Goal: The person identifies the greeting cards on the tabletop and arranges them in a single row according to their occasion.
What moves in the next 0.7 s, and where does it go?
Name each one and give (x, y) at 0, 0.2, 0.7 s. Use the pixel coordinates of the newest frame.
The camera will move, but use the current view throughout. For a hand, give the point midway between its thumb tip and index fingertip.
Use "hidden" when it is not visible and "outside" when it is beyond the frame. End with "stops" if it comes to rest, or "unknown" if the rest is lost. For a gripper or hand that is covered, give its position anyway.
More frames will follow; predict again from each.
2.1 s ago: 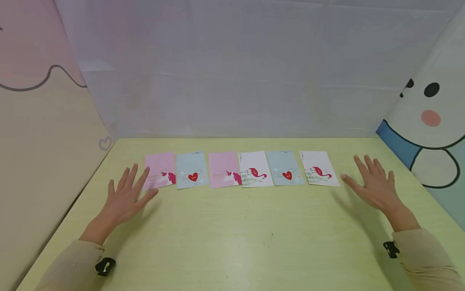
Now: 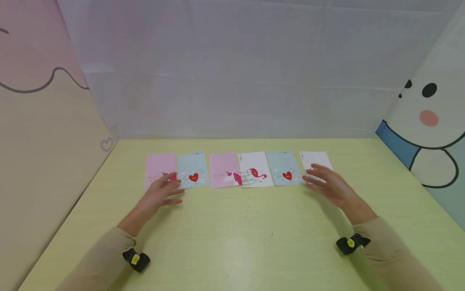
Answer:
left hand: (176, 178) (180, 179) (187, 178)
right hand: (310, 167) (304, 168) (293, 167)

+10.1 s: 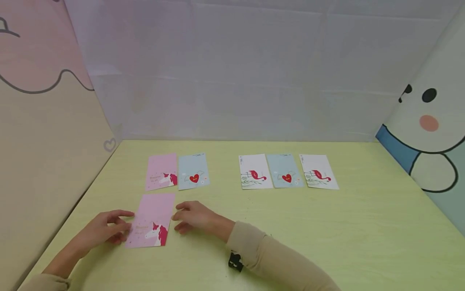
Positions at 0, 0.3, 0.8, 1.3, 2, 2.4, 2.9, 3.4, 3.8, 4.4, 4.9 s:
pink unicorn greeting card: (162, 172) (162, 172) (162, 172) (162, 172) (162, 172) (162, 172) (163, 172) (167, 172) (168, 171) (171, 170) (182, 174)
left hand: (132, 221) (135, 203) (143, 187) (142, 179) (142, 176) (143, 176) (143, 175) (149, 178) (151, 179) (155, 178) (164, 181)
right hand: (172, 213) (182, 198) (197, 179) (202, 173) (183, 168) (177, 170) (175, 172) (173, 176) (173, 175) (183, 176) (195, 177)

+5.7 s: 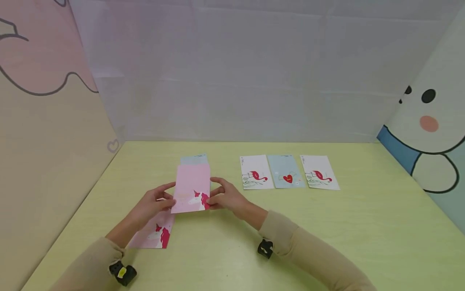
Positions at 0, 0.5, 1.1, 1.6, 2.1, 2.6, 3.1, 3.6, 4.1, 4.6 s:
pink unicorn greeting card: (192, 188) (195, 198) (195, 209) (195, 218) (192, 220) stops
left hand: (174, 193) (177, 201) (178, 211) (177, 219) (176, 221) (176, 222) (176, 221) (175, 220) (175, 215) (174, 185)
right hand: (207, 189) (212, 193) (212, 201) (211, 210) (208, 211) (207, 213) (207, 213) (206, 212) (210, 204) (224, 175)

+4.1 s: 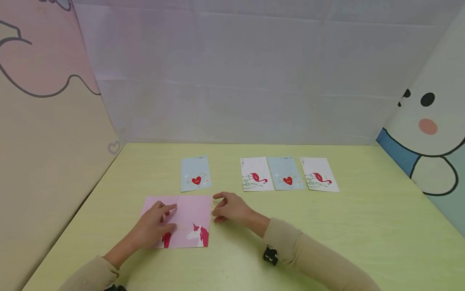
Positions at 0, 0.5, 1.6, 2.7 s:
left hand: (175, 216) (175, 186) (176, 173) (185, 174)
right hand: (211, 205) (225, 177) (221, 167) (220, 168)

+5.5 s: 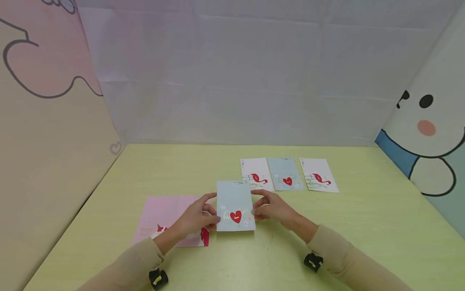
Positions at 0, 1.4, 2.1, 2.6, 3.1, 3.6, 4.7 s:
light blue greeting card with red heart: (235, 206) (233, 222) stops
left hand: (218, 206) (217, 220) (216, 220) (218, 215) (233, 193) (261, 187) (278, 184)
right hand: (250, 202) (248, 215) (247, 215) (249, 210) (266, 187) (288, 175) (307, 174)

